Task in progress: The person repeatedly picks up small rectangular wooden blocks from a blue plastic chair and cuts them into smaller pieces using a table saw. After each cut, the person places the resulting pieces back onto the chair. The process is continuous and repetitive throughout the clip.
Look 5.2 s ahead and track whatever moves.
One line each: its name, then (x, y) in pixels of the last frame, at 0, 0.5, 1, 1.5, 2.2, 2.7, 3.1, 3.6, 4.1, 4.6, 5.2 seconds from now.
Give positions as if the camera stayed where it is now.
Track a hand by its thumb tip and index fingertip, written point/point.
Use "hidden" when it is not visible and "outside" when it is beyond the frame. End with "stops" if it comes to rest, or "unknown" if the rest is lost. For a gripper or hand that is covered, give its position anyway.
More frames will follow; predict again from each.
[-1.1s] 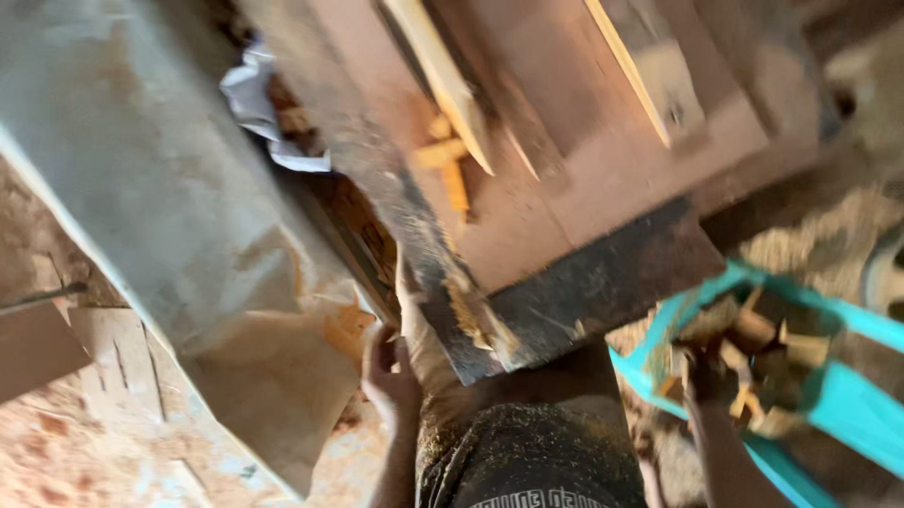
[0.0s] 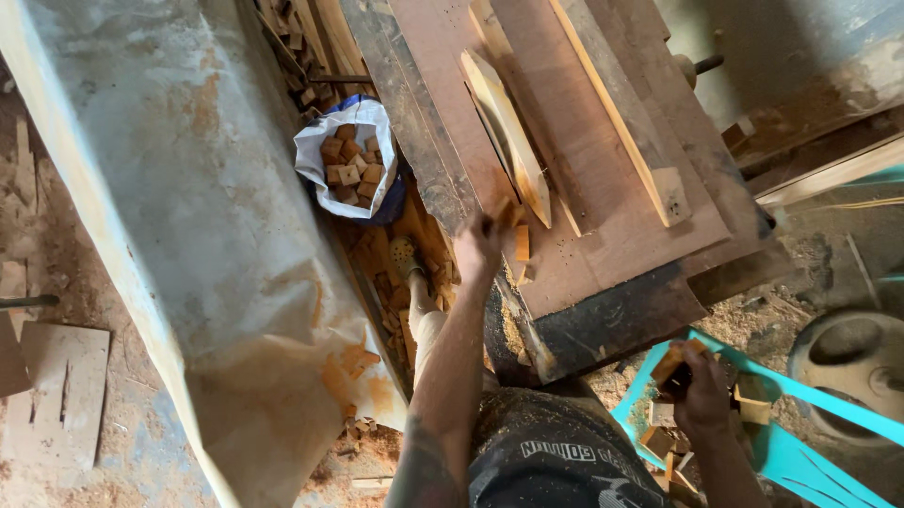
small wooden block with a dark face: (675, 364) (593, 294) (561, 257) (543, 193) (523, 148) (553, 177) (573, 219) (558, 204) (541, 173) (522, 146) (571, 227)
left hand: (493, 225)/(490, 223) (547, 303)/(547, 290) (546, 262)/(550, 251) (579, 251)/(542, 215) (590, 280)/(584, 254) (576, 264)/(582, 262) (552, 224)/(566, 220) (554, 235)/(545, 219) (567, 225)/(532, 194) (575, 256)/(568, 240) (558, 250)/(560, 248)
right hand: (691, 349)/(678, 344) (606, 299)/(607, 268) (574, 272)/(566, 223) (556, 213)/(547, 170) (538, 164)/(527, 125) (559, 197)/(546, 158) (595, 220)/(588, 188) (575, 224)/(559, 183) (556, 188)/(538, 146) (538, 155)/(523, 119) (587, 251)/(588, 207)

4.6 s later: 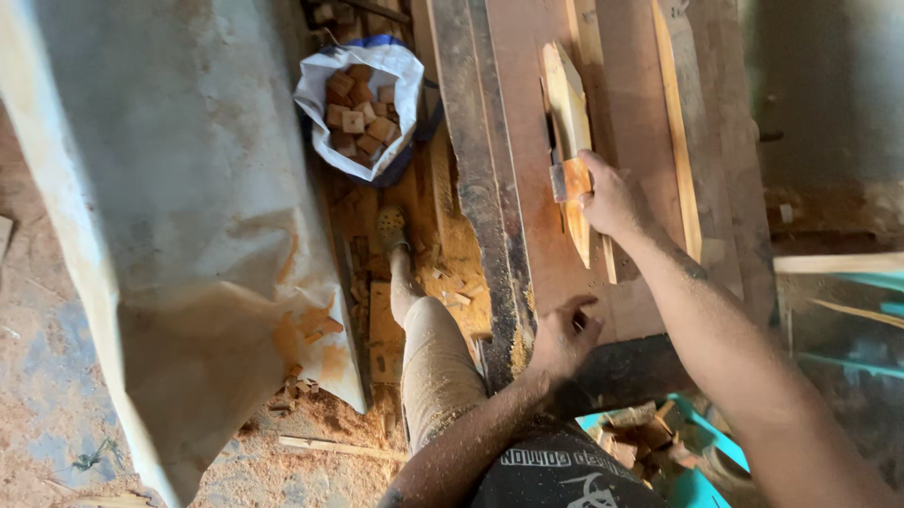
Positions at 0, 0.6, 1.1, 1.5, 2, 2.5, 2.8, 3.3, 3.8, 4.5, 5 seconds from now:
small wooden block with a dark face: (571, 179) (593, 282) (591, 290) (582, 241) (576, 201) (592, 246) (624, 299) (615, 331) (588, 256) (578, 214) (573, 180)
left hand: (597, 320)/(590, 297) (574, 303)/(572, 296) (575, 287)/(576, 274) (600, 300)/(580, 256) (607, 281)/(583, 240) (597, 328)/(602, 325) (603, 308)/(615, 310) (595, 320)/(611, 308) (595, 307)/(580, 267) (601, 284)/(576, 239) (596, 380)/(587, 379)
right hand: (585, 195)/(582, 151) (602, 312)/(619, 268) (606, 313)/(610, 264) (593, 259)/(596, 214) (590, 217)/(590, 175) (609, 257)/(606, 215) (628, 335)/(663, 303) (639, 336)/(631, 291) (598, 278)/(607, 230) (585, 225)/(593, 181) (585, 188)/(584, 148)

